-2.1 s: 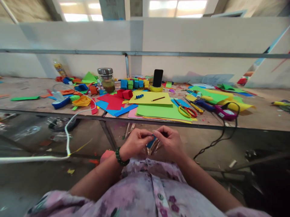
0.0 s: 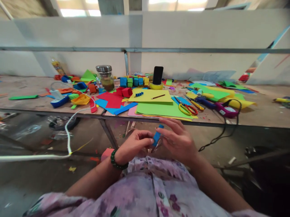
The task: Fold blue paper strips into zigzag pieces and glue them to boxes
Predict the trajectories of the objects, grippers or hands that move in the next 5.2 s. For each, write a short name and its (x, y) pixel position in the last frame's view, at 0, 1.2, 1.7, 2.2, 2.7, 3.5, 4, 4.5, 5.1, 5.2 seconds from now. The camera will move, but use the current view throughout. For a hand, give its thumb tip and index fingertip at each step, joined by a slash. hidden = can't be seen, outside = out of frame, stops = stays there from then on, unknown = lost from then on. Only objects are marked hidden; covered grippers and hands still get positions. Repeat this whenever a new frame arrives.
blue paper strip: (157, 136) (155, 136) (158, 138) (161, 141) (160, 142) (162, 143) (162, 145) (161, 143) (163, 141) (162, 139)
left hand: (157, 141)/(156, 142) (153, 131)/(157, 130) (157, 139)/(160, 142) (153, 142)/(161, 136) (154, 143)/(161, 137) (156, 144)/(163, 140) (159, 147)/(166, 142) (159, 146)/(164, 140) (160, 144)/(165, 138) (159, 143)/(162, 138)
right hand: (163, 136)/(157, 131) (162, 137)/(158, 136) (160, 135)/(161, 135) (166, 143)/(163, 142) (164, 145)/(163, 143) (165, 146)/(164, 145) (165, 149)/(164, 149) (162, 146)/(162, 144) (163, 143)/(163, 142) (164, 142)/(164, 141)

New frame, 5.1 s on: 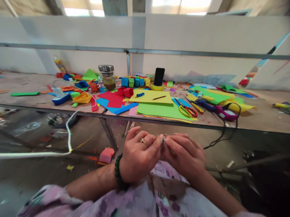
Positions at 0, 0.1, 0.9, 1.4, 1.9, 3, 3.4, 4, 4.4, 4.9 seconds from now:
blue paper strip: (163, 141) (162, 139) (162, 138) (163, 144) (159, 136) (164, 131) (164, 131) (156, 128) (157, 128) (159, 129)
left hand: (160, 144)/(165, 138) (159, 143)/(163, 138) (159, 142)/(163, 138) (154, 140)/(163, 136) (154, 135)/(158, 132) (160, 131)/(162, 129) (160, 134)/(164, 128) (151, 126)/(153, 119) (155, 129)/(155, 122) (158, 129)/(158, 122)
right hand: (163, 143)/(163, 142) (164, 142)/(164, 141) (162, 140)/(161, 139) (165, 143)/(164, 136) (164, 145)/(162, 140) (170, 131)/(168, 130) (168, 130)/(165, 128) (168, 143)/(163, 136) (149, 155)/(145, 134) (154, 150)/(147, 143)

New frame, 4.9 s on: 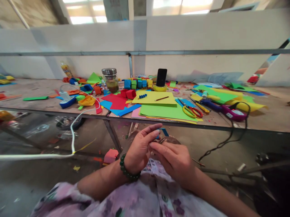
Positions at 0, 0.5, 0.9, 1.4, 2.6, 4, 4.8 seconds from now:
blue paper strip: (162, 131) (161, 133) (162, 134) (163, 136) (166, 138) stops
left hand: (161, 131)/(161, 124) (161, 131)/(163, 126) (161, 132)/(165, 127) (161, 132)/(166, 129) (158, 129)/(170, 132) (160, 140)/(169, 134) (159, 140)/(169, 131)
right hand: (157, 152)/(150, 145) (158, 152)/(150, 145) (157, 153)/(149, 145) (157, 153)/(149, 144) (158, 155)/(149, 143) (159, 158)/(153, 144) (159, 163)/(153, 149)

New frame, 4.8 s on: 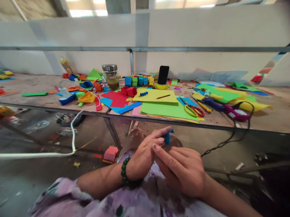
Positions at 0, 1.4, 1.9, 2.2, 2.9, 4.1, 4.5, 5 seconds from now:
blue paper strip: (168, 137) (170, 86) hidden hidden hidden (166, 96) (172, 94) (167, 90)
left hand: (160, 139)/(171, 130) (169, 83)/(167, 87) (168, 90)/(168, 94) (170, 92)/(169, 96) (168, 95)/(167, 96) (171, 92)/(169, 96) (170, 93)/(169, 94) (164, 88)/(164, 89)
right hand: (160, 162)/(154, 148) (174, 79)/(171, 81) (165, 91)/(164, 90) (166, 91)/(164, 90) (165, 93)/(164, 91) (166, 91)/(165, 92) (171, 85)/(169, 88) (171, 89)/(168, 88)

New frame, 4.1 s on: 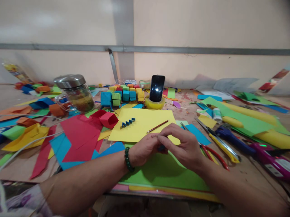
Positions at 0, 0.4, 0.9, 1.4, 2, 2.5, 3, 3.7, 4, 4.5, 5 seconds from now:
blue paper strip: (162, 148) (173, 146) (163, 134) (161, 134) (161, 134) (166, 131) (164, 139) (166, 144) (169, 144) stops
left hand: (170, 140)/(166, 144) (169, 145)/(166, 142) (156, 129)/(157, 128) (162, 132)/(164, 123) (163, 129)/(163, 130) (167, 135)/(162, 135) (167, 141)/(169, 139) (168, 152)/(175, 154) (168, 150)/(176, 151) (168, 157)/(178, 159) (170, 151)/(172, 141)
right hand: (160, 138)/(160, 140) (170, 125)/(165, 127) (170, 139)/(165, 130) (163, 134)/(160, 129) (165, 134)/(160, 128) (170, 124)/(168, 128) (163, 132)/(165, 137) (166, 135)/(163, 140) (168, 141)/(171, 146) (170, 145)/(175, 149) (173, 140)/(173, 142)

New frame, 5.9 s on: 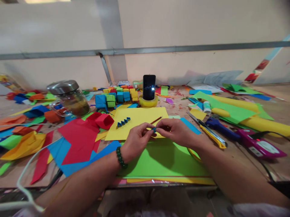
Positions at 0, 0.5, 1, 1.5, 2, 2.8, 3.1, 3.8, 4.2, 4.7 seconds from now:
blue paper strip: (154, 130) (153, 130) (155, 130) (152, 130) (153, 131) (153, 132) (155, 122) (152, 121) stops
left hand: (157, 130)/(155, 129) (158, 131)/(157, 136) (158, 130)/(158, 136) (154, 131)/(156, 137) (152, 133)/(153, 141) (150, 136)/(152, 143) (153, 132)/(156, 138) (154, 127)/(155, 134) stops
right hand: (156, 129)/(156, 133) (154, 130)/(156, 134) (155, 126)/(154, 117) (155, 129)/(152, 130) (157, 131)/(155, 133) (156, 132)/(153, 132) (152, 133)/(148, 132) (153, 133)/(145, 127) (155, 129)/(151, 125) (154, 130)/(148, 129)

